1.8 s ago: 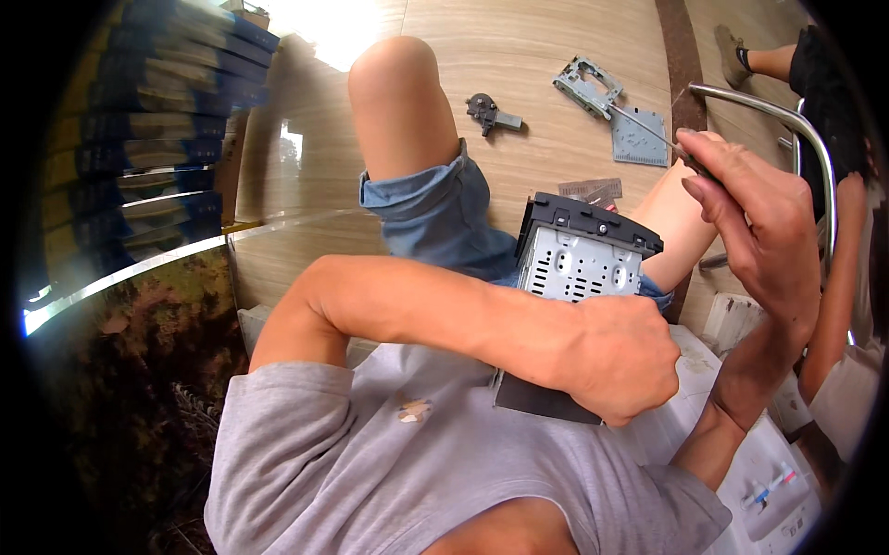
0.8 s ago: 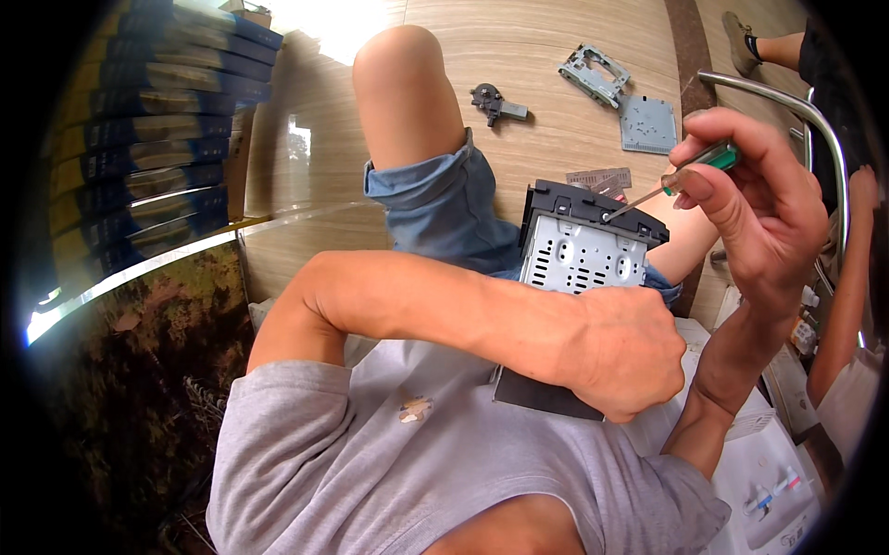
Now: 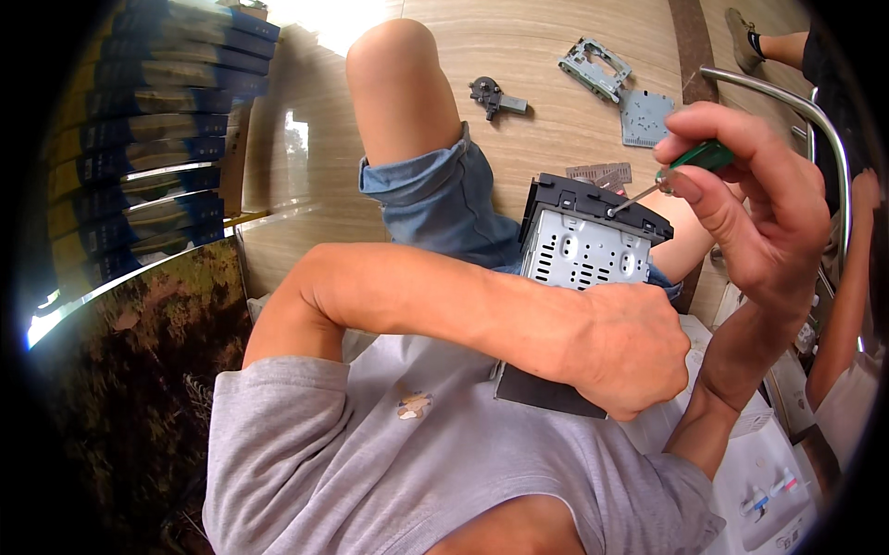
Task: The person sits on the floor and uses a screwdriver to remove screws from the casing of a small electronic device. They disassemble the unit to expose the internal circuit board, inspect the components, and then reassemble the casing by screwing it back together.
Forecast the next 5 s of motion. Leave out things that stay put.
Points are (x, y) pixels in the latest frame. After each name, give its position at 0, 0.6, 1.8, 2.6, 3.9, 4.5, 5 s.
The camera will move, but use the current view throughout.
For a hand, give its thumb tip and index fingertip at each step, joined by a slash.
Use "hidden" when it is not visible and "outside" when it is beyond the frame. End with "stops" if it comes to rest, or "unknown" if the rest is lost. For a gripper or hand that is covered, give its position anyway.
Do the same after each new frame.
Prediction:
car stereo unit with metal chassis and black faceplate: (583, 271) (585, 274) (589, 272) (585, 272) (583, 271) (585, 271) (579, 297)
green-handled screwdriver: (671, 175) (661, 174) (664, 193) (659, 172) (662, 180) (639, 169) (781, 124)
left hand: (619, 391)/(618, 372) (612, 395)/(618, 381) (619, 393)/(624, 378) (615, 392)/(620, 379) (618, 393)/(622, 376) (618, 394)/(623, 379) (611, 415)/(609, 404)
right hand: (679, 174)/(681, 111) (648, 140)/(647, 113) (642, 174)/(655, 149) (658, 166)/(654, 126) (650, 186)/(654, 144) (645, 180)/(644, 166) (810, 141)/(794, 119)

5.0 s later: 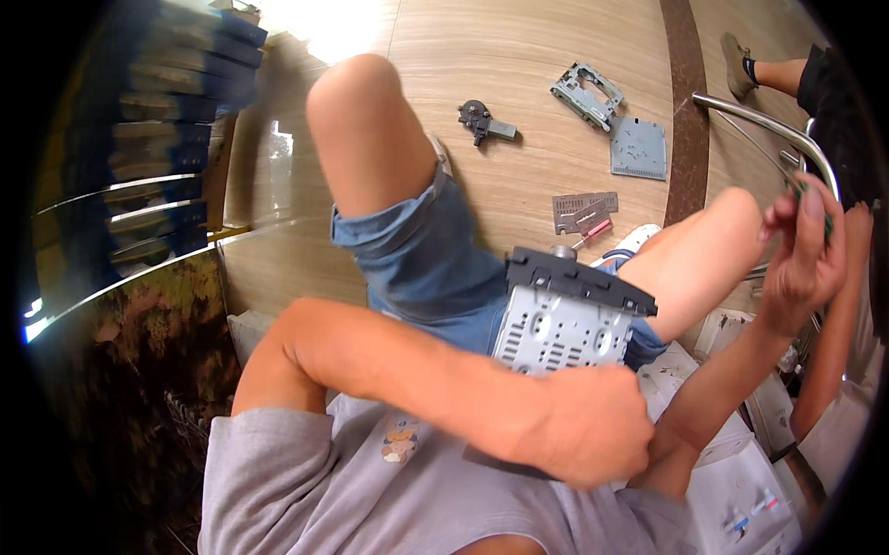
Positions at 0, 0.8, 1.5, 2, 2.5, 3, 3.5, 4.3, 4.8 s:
car stereo unit with metal chassis and black faceplate: (563, 344) (518, 288) (542, 126) (513, 94) (504, 141) (511, 148) (524, 117) (542, 112) (563, 118)
green-handled screwdriver: (785, 178) (797, 239) hidden hidden hidden hidden hidden hidden hidden
left hand: (590, 460)/(589, 448) (521, 383)/(476, 382) (591, 63)/(558, 54) (533, 156)/(480, 150) (532, 229)/(488, 218) (536, 233)/(492, 220) (546, 209)/(498, 199) (585, 206)/(538, 200) (611, 191)/(559, 184)
right hand: (813, 198)/(798, 172) (813, 261)/(801, 237) (627, 165)/(628, 168) (559, 246)/(567, 246) (551, 249)/(561, 252) (558, 252)/(560, 253) (590, 192)/(591, 196) (628, 173)/(603, 194) (651, 143)/(609, 159)

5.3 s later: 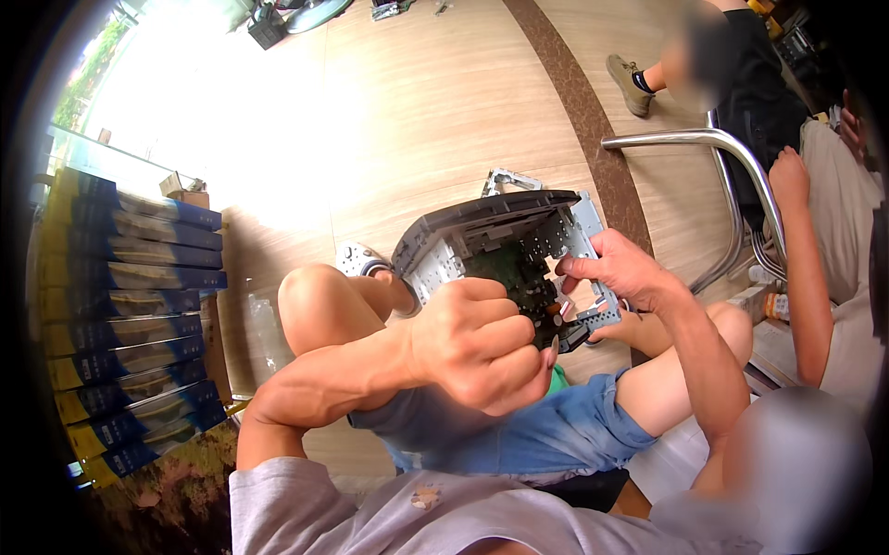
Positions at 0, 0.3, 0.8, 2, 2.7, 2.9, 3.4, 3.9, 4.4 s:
car stereo unit with metal chassis and black faceplate: (507, 266) (535, 245) (590, 228) (562, 232) (557, 253) (562, 257) (541, 247) (526, 256) (522, 255)
green-handled screwdriver: hidden hidden hidden hidden hidden hidden (611, 266) (592, 265) (605, 257)
left hand: (539, 340)/(490, 360) (523, 327)/(487, 343) (552, 230)/(532, 155) (512, 177)/(508, 150) (514, 195)/(503, 158) (517, 195)/(506, 157) (518, 188)/(513, 156) (511, 202)/(510, 167) (513, 200)/(512, 165)
right hand: (563, 259)/(562, 265) (599, 217)/(594, 228) (616, 225)/(626, 218) (533, 270)/(582, 267) (505, 335)/(572, 303) (493, 344)/(574, 318) (556, 277)/(571, 247) (544, 272)/(565, 244) (561, 261)/(584, 216)

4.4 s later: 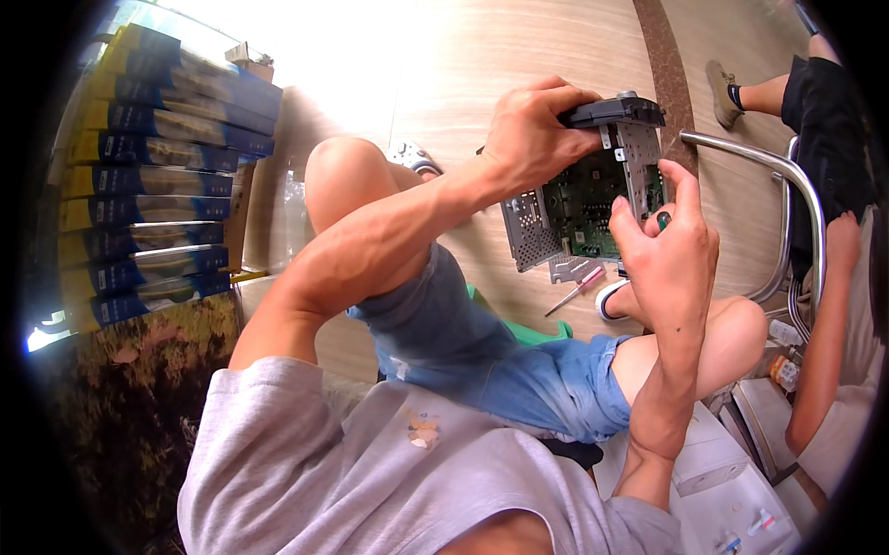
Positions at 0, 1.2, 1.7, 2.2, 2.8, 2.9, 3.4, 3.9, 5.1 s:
car stereo unit with metal chassis and black faceplate: (583, 187) (647, 185) (671, 179) (616, 155) (572, 239) (572, 239) (577, 235) (575, 237) (578, 170)
green-handled screwdriver: (663, 219) hidden (771, 238) (726, 234) (653, 231) (649, 239) (649, 231) (668, 217) (630, 217)
left hand: (590, 132)/(598, 100) (602, 149)/(609, 163) (617, 103)/(640, 125) (591, 135)/(571, 91) (569, 266)/(583, 166) (565, 271)/(588, 175) (570, 271)/(591, 170) (574, 255)/(571, 169) (586, 199)/(550, 112)
right hand: (621, 204)/(654, 173) (712, 190)/(719, 159) (741, 206)/(750, 186) (676, 195)/(682, 202) (601, 301)/(631, 150) (597, 310)/(620, 161) (610, 277)/(608, 181) (621, 263)/(625, 174) (603, 261)/(623, 236)

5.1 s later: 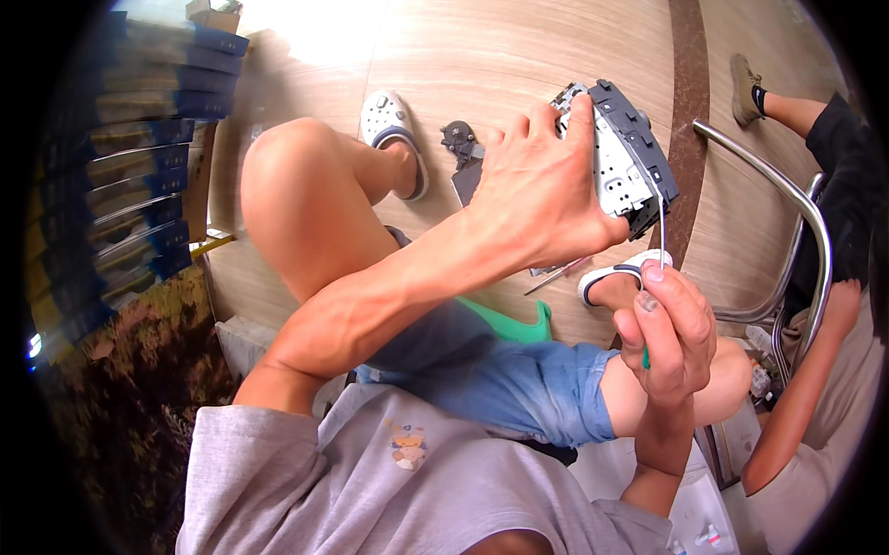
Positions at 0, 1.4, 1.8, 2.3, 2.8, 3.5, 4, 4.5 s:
car stereo unit with metal chassis and black faceplate: (597, 178) (605, 189) (603, 190) (612, 197) (607, 192) (611, 189) (611, 187) (622, 187)
green-handled screwdriver: (658, 275) (660, 282) (670, 279) (663, 271) (639, 257) (624, 242) (632, 235) (635, 235)
left hand: (601, 214)/(572, 97) (612, 227)/(578, 109) (611, 228)/(579, 110) (611, 238)/(600, 124) (601, 237)/(596, 123) (588, 230)/(600, 128) (588, 238)/(602, 130) (598, 231)/(604, 130)
right hand: (615, 316)/(646, 299) (632, 288)/(647, 268) (651, 271)/(665, 257) (642, 262)/(661, 253) (612, 252)/(632, 236) (588, 241)/(622, 212) (598, 234)/(625, 210) (613, 226)/(631, 208)

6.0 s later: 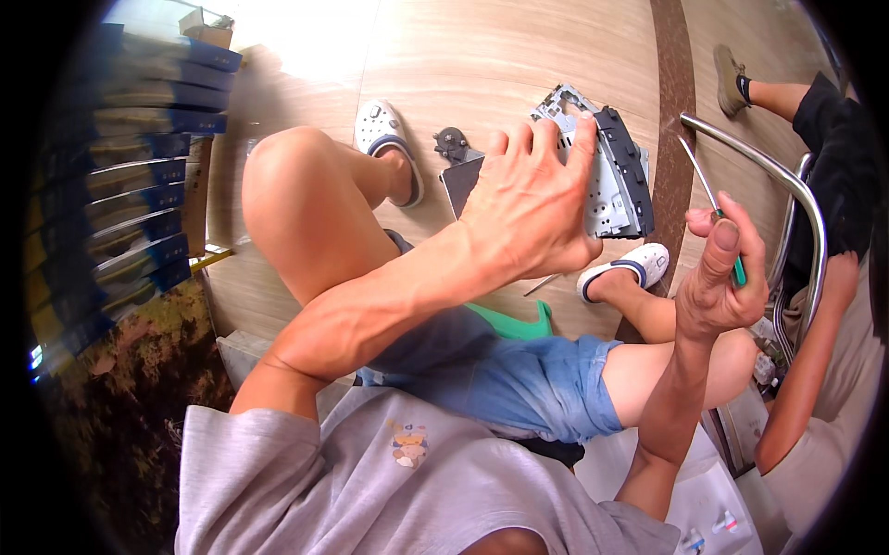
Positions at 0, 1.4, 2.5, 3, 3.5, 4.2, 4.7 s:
car stereo unit with metal chassis and black faceplate: (586, 183) (623, 216) (617, 206) (606, 206) (616, 188) (634, 190) (625, 214)
green-handled screwdriver: (717, 211) (665, 208) (672, 198) (676, 202) (787, 252) (785, 234) (782, 252)
left hand: (587, 231)/(580, 116) (606, 170)/(605, 164) (602, 172)/(592, 152) (597, 178)/(577, 139) (561, 110)/(606, 135) (568, 119)/(614, 140) (579, 115)/(630, 149)
right hand: (720, 224)/(719, 194) (659, 233)/(671, 193) (675, 216)/(678, 196) (692, 211)/(679, 217) (789, 266)/(770, 239) (772, 270)/(786, 237) (769, 281)/(799, 255)

